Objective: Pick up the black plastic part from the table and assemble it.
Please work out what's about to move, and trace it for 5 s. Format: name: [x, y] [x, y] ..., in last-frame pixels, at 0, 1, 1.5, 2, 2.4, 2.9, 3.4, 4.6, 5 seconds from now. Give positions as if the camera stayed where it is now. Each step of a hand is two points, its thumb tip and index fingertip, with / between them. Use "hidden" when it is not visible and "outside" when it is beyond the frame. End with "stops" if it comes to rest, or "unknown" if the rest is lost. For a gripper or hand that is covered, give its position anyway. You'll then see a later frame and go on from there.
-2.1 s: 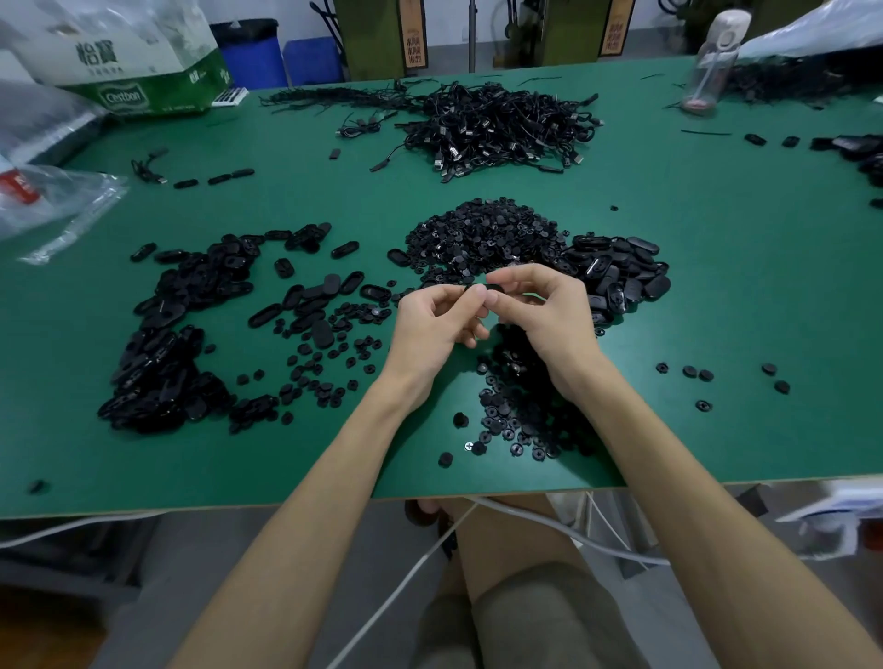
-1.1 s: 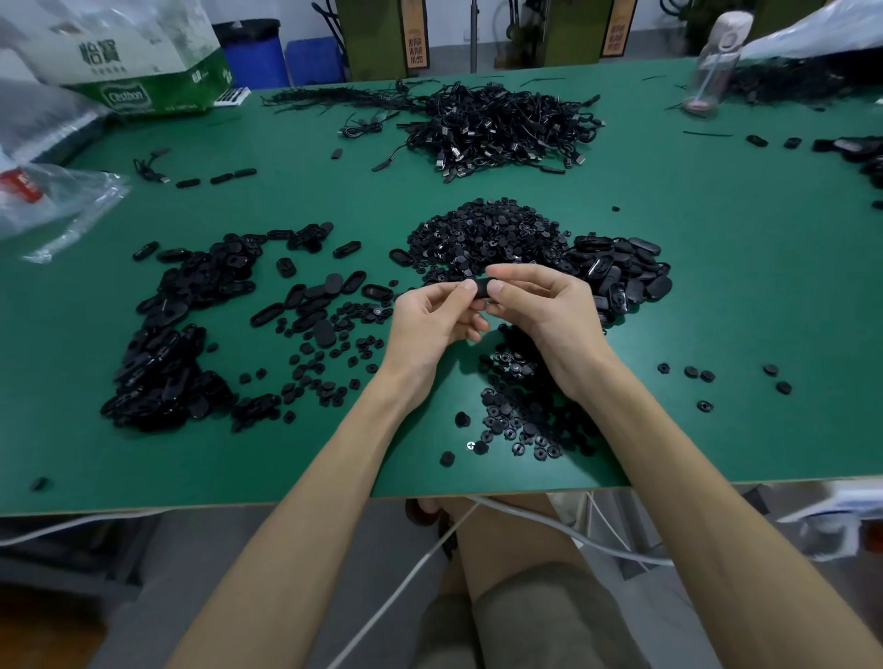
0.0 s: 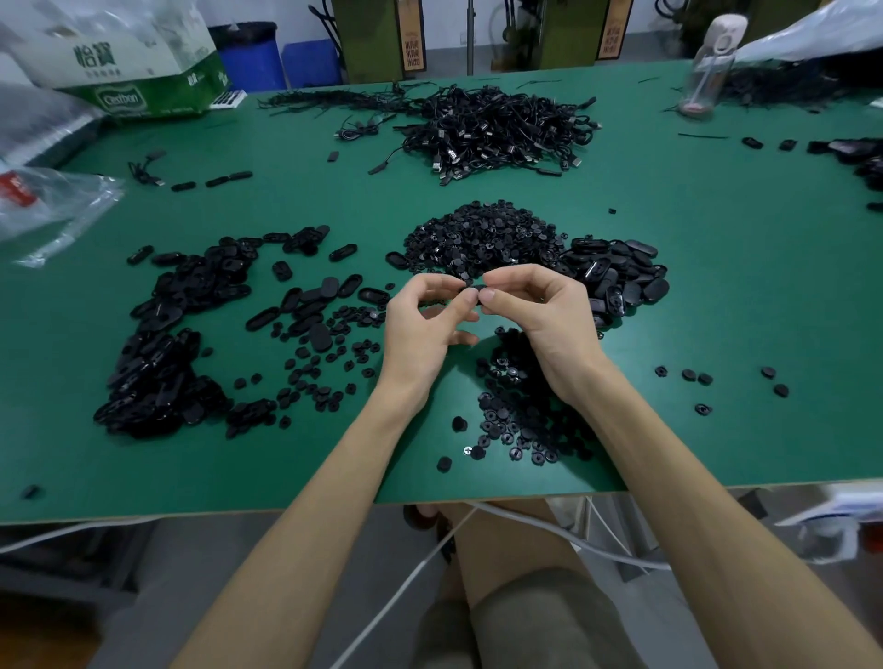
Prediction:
left hand: [471, 293]/[459, 289] [460, 288]/[459, 289] [459, 280]/[461, 278] [471, 285]/[471, 286] [474, 292]/[472, 293] [472, 294]/[471, 294] [471, 293]/[467, 296] [470, 297]/[452, 295] [477, 306]/[476, 292]

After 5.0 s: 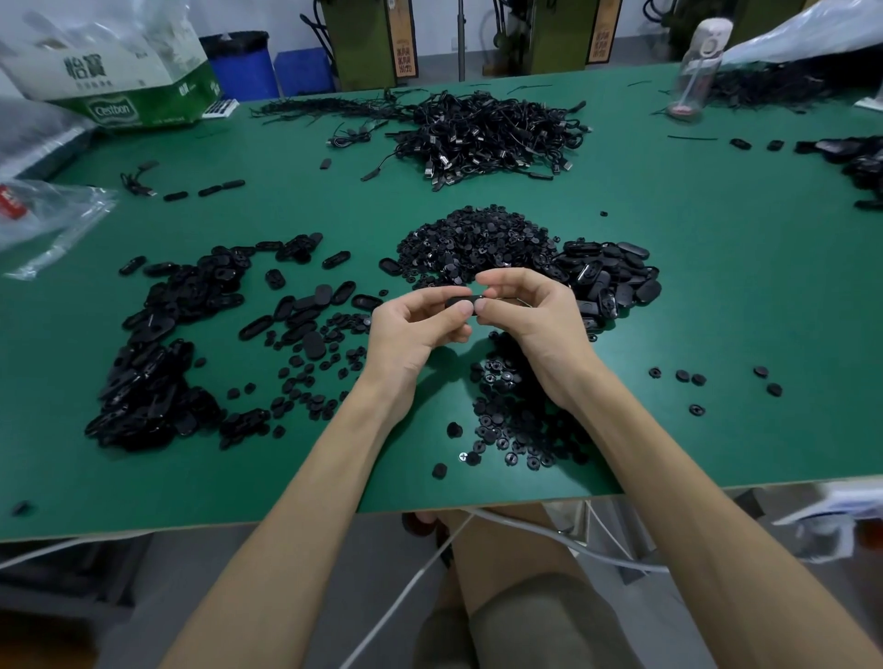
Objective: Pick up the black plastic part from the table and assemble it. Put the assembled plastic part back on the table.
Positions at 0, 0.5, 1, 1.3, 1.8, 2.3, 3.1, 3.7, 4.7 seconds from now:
black oval plastic shell: [464, 302] [458, 291] [467, 301] [468, 303] [468, 301] [462, 310] [467, 307] [531, 268] hidden
left hand: [470, 311]/[469, 297] [460, 294]/[448, 284] [466, 307]/[471, 294] [459, 311]/[468, 292] [460, 310]/[470, 288] [454, 319]/[468, 295] [459, 315]/[467, 296] [458, 308]/[469, 297] [197, 347]/[203, 344]
right hand: [476, 312]/[479, 284] [465, 313]/[469, 292] [480, 295]/[477, 284] [481, 298]/[478, 285] [484, 297]/[478, 290] [476, 306]/[471, 302] [474, 309]/[478, 298] [542, 275]/[537, 257] [513, 284]/[512, 270]

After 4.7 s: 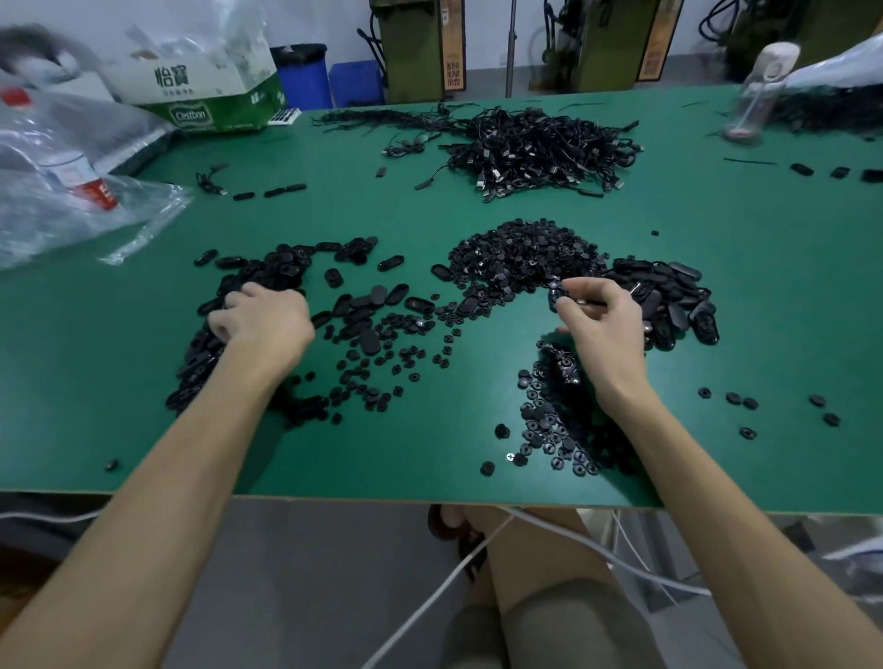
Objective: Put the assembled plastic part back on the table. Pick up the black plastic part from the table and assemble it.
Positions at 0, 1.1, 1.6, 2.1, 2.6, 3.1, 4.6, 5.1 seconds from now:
left hand: [264, 334]/[269, 332] [375, 284]/[375, 277] [448, 321]/[442, 325] [520, 307]/[518, 312] [523, 335]/[525, 302] [506, 329]/[511, 303] [510, 323]/[516, 306] [514, 324]/[518, 308]
right hand: [564, 295]/[563, 282] [552, 313]/[544, 301] [551, 316]/[540, 307] [529, 311]/[528, 302] [551, 302]/[555, 301] [541, 312]/[541, 305] [536, 313]/[533, 308] [535, 317]/[530, 313]

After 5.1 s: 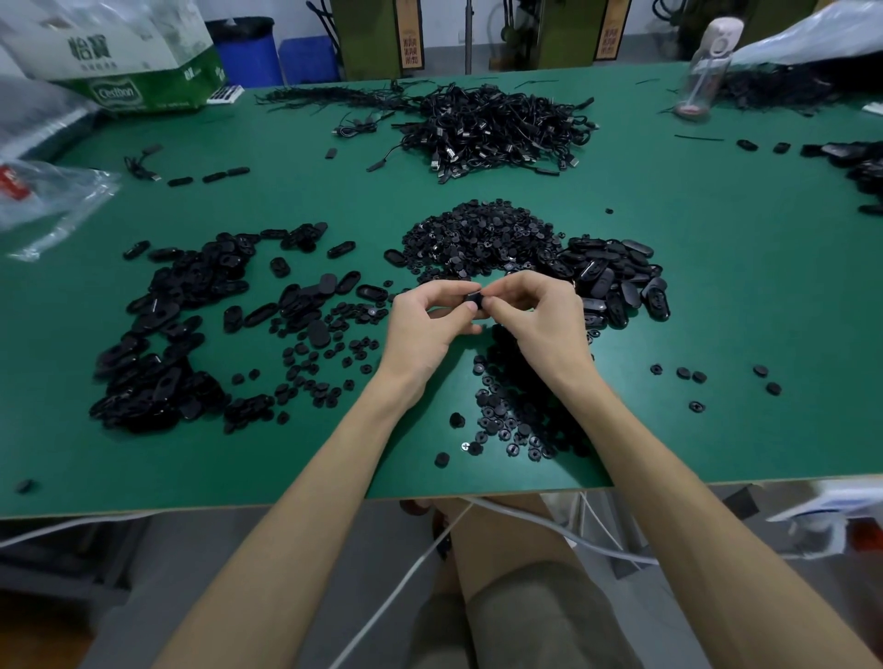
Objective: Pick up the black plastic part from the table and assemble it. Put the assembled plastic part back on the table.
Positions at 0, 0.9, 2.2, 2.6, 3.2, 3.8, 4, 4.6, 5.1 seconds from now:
black oval plastic shell: [472, 299] [476, 301] [485, 288] hidden hidden hidden hidden hidden hidden
black oval plastic shell: hidden hidden hidden hidden [393, 259] [462, 291] stops
left hand: [469, 310]/[473, 292] [479, 310]/[478, 299] [466, 294]/[473, 281] [273, 272]/[288, 277] [391, 257]/[402, 244] [455, 305]/[462, 281] [465, 310]/[468, 282] stops
right hand: [490, 301]/[485, 297] [484, 300]/[493, 297] [506, 289]/[494, 279] [559, 270]/[604, 237] [464, 326]/[488, 324] [491, 299]/[497, 294] [496, 286]/[494, 290] stops

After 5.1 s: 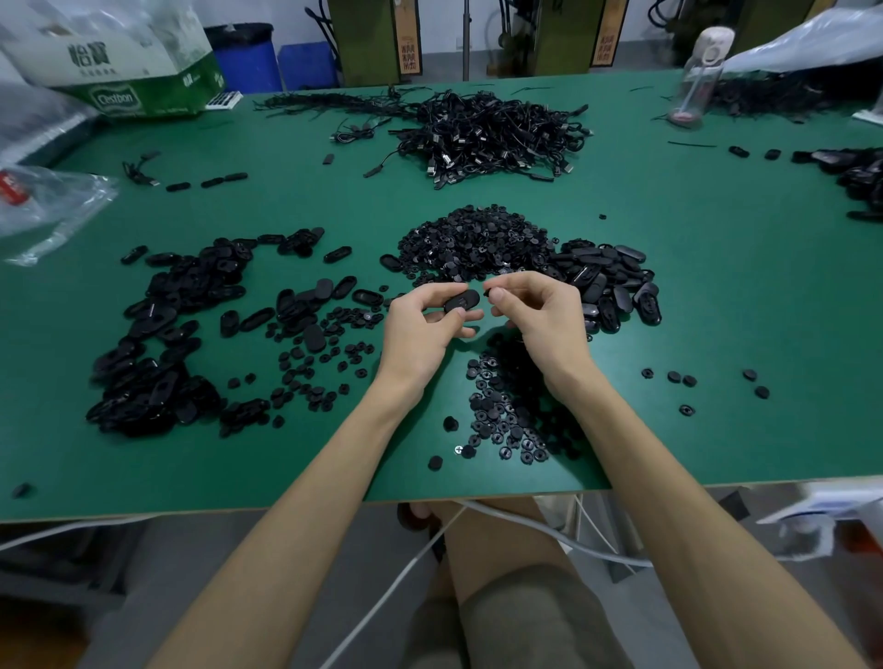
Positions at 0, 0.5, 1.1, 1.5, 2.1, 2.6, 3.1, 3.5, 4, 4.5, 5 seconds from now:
left hand: [458, 313]/[462, 292] [469, 314]/[466, 293] [460, 309]/[463, 292] [458, 306]/[462, 291] [461, 317]/[469, 300] [464, 301]/[472, 288] [298, 311]/[289, 300] [332, 290]/[335, 276] [377, 299]/[374, 301] [398, 302]/[382, 306] [402, 298]/[385, 307]
right hand: [495, 294]/[487, 289] [484, 301]/[482, 298] [474, 306]/[469, 302] [488, 295]/[475, 276] [477, 310]/[473, 305] [499, 295]/[476, 282] [535, 282]/[561, 234] [448, 336]/[458, 318] [451, 325]/[463, 317] [455, 323]/[463, 316] [459, 323]/[465, 317]

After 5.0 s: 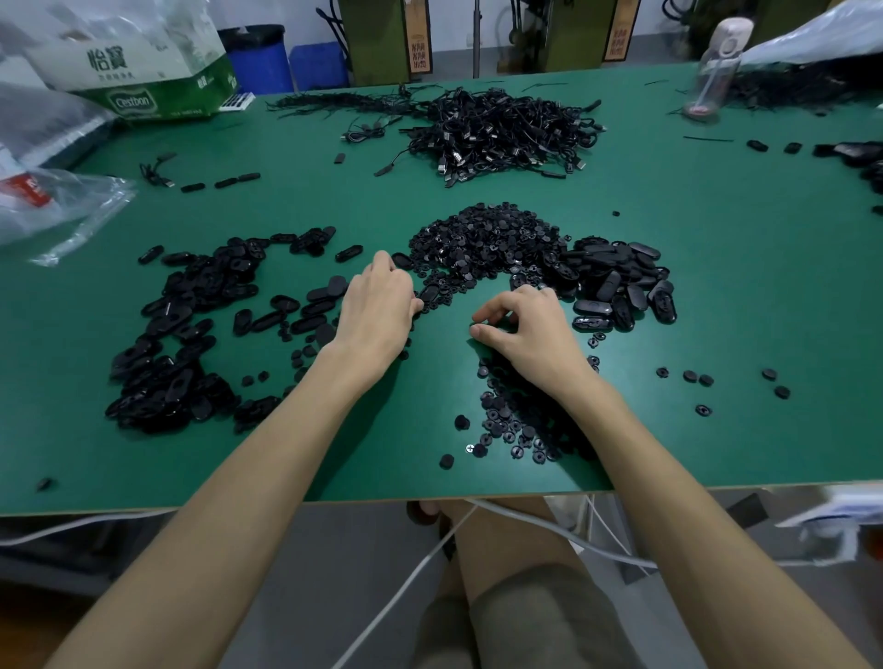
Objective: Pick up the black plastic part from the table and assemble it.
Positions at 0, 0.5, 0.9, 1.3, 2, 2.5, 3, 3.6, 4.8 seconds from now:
left hand: [414, 296]/[397, 306] [482, 290]/[485, 300] [466, 313]/[475, 292] [473, 313]/[473, 279] [473, 307]/[464, 286] [454, 293]/[448, 291] [470, 299]/[468, 299] [479, 305]/[472, 285] [475, 305]/[476, 292]
right hand: [471, 322]/[477, 315] [484, 305]/[484, 289] [497, 298]/[497, 286] [491, 304]/[489, 290] [495, 296]/[491, 291] [497, 294]/[492, 296] [496, 292]/[492, 288] [497, 293]/[493, 292] [496, 295]/[489, 286]

